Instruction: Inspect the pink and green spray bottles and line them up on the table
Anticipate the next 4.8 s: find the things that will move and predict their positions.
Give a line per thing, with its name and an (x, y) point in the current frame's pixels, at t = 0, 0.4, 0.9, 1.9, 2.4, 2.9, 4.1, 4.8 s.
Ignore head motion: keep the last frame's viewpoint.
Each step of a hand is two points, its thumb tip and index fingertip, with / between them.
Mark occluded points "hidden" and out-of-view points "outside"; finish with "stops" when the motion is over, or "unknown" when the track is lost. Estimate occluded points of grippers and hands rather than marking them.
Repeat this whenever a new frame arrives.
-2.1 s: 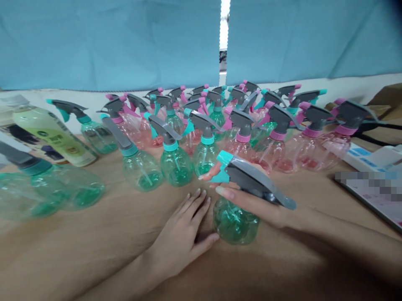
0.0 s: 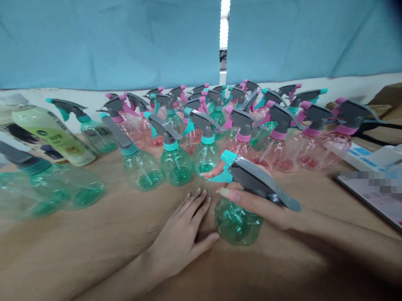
green spray bottle: (241, 207) (241, 207) (242, 208) (241, 209) (241, 209) (241, 209) (244, 220) (106, 250)
left hand: (218, 235)/(214, 199) (218, 235)/(214, 200) (217, 235)/(213, 200) (218, 235)/(212, 199) (217, 235)/(213, 199) (218, 236)/(213, 200) (217, 234)/(210, 201) (91, 300)/(99, 255)
right hand: (223, 194)/(228, 206) (222, 192)/(237, 205) (222, 189)/(226, 191) (222, 192)/(212, 178) (222, 193)/(211, 171) (224, 193)/(216, 176) (228, 216)/(225, 189) (74, 277)/(108, 213)

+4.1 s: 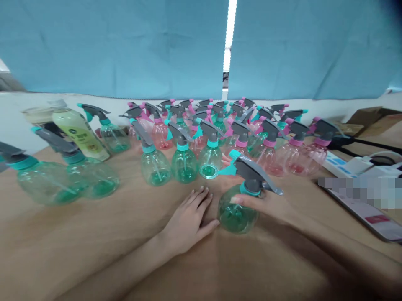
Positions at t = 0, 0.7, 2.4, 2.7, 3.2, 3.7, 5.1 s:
green spray bottle: (241, 201) (148, 212) (121, 171) (120, 165) stops
green spray bottle: (154, 160) (154, 160) (154, 160) (154, 160) (154, 160) (152, 161) (232, 206)
left hand: (218, 222)/(213, 196) (113, 269)/(118, 234) (95, 277)/(101, 244) (89, 273)/(98, 241) unknown
right hand: (230, 195)/(227, 178) (116, 234)/(136, 193) (94, 174)/(117, 150) (106, 176)/(123, 154) (147, 168)/(158, 155) (142, 166)/(155, 150) (214, 181)/(212, 169)

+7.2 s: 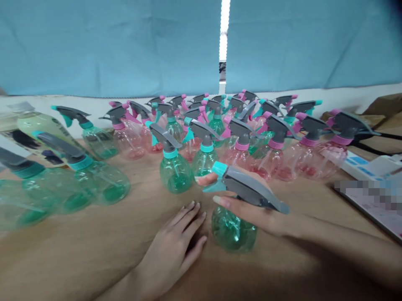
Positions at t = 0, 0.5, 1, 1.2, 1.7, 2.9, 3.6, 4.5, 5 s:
right hand: (216, 203)/(203, 187) (218, 201)/(205, 188) (217, 201)/(202, 187) (217, 201)/(203, 188) (216, 202)/(208, 188) (217, 195)/(212, 184) (217, 196)/(210, 184) (218, 196)/(212, 184) (219, 191)/(219, 191)

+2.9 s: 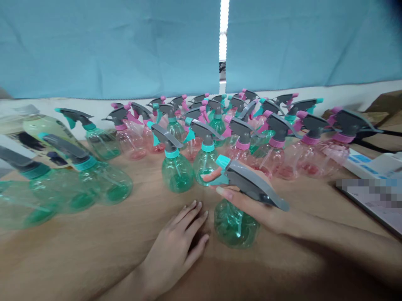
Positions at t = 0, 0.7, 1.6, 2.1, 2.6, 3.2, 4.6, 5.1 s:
right hand: (219, 193)/(214, 183) (218, 195)/(211, 183) (220, 194)/(214, 182) (221, 189)/(220, 190) (222, 193)/(221, 190) (221, 192)/(217, 185) (222, 193)/(217, 184) (225, 192)/(224, 186)

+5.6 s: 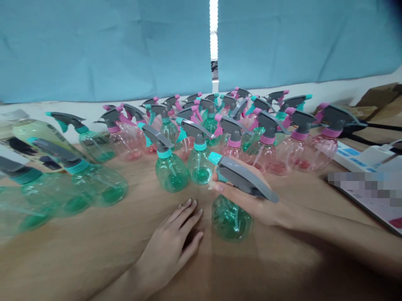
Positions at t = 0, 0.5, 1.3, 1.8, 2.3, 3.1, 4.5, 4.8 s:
green spray bottle: (233, 204) (234, 203) (234, 205) (234, 204) (236, 204) (237, 202) (140, 222) (125, 198)
left hand: (200, 232)/(204, 212) (200, 232)/(203, 212) (200, 233)/(204, 213) (199, 232)/(204, 213) (200, 231)/(204, 212) (200, 232)/(204, 212) (132, 271)/(141, 249) (114, 279)/(128, 254)
right hand: (213, 186)/(217, 186) (213, 188)/(211, 179) (213, 191)/(210, 180) (215, 190)/(212, 178) (215, 187)/(219, 185) (216, 188)/(215, 183) (116, 247)/(136, 207) (98, 211)/(123, 174)

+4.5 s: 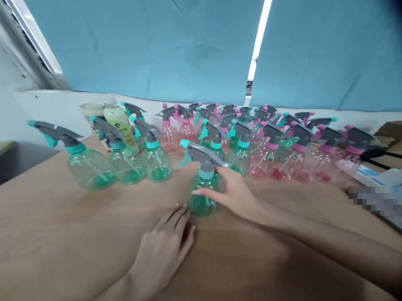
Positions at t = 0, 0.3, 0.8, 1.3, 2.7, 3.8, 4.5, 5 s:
green spray bottle: (204, 186) (186, 169) (185, 156) (186, 152) stops
green spray bottle: (214, 150) (214, 150) (214, 150) (214, 150) (232, 184) (311, 190) (302, 177) (299, 178)
left hand: (190, 224)/(191, 213) (176, 227)/(181, 215) (179, 229)/(186, 215) (181, 228)/(187, 213) (222, 219)/(212, 187) (276, 224)/(273, 185) (256, 216)/(261, 191) (256, 216)/(261, 193)
right hand: (198, 194)/(203, 173) (175, 171)/(187, 150) (177, 154)/(187, 139) (180, 160)/(190, 139) (231, 195)/(237, 176) (297, 168)/(301, 172) (290, 158)/(296, 165) (289, 162)/(284, 160)

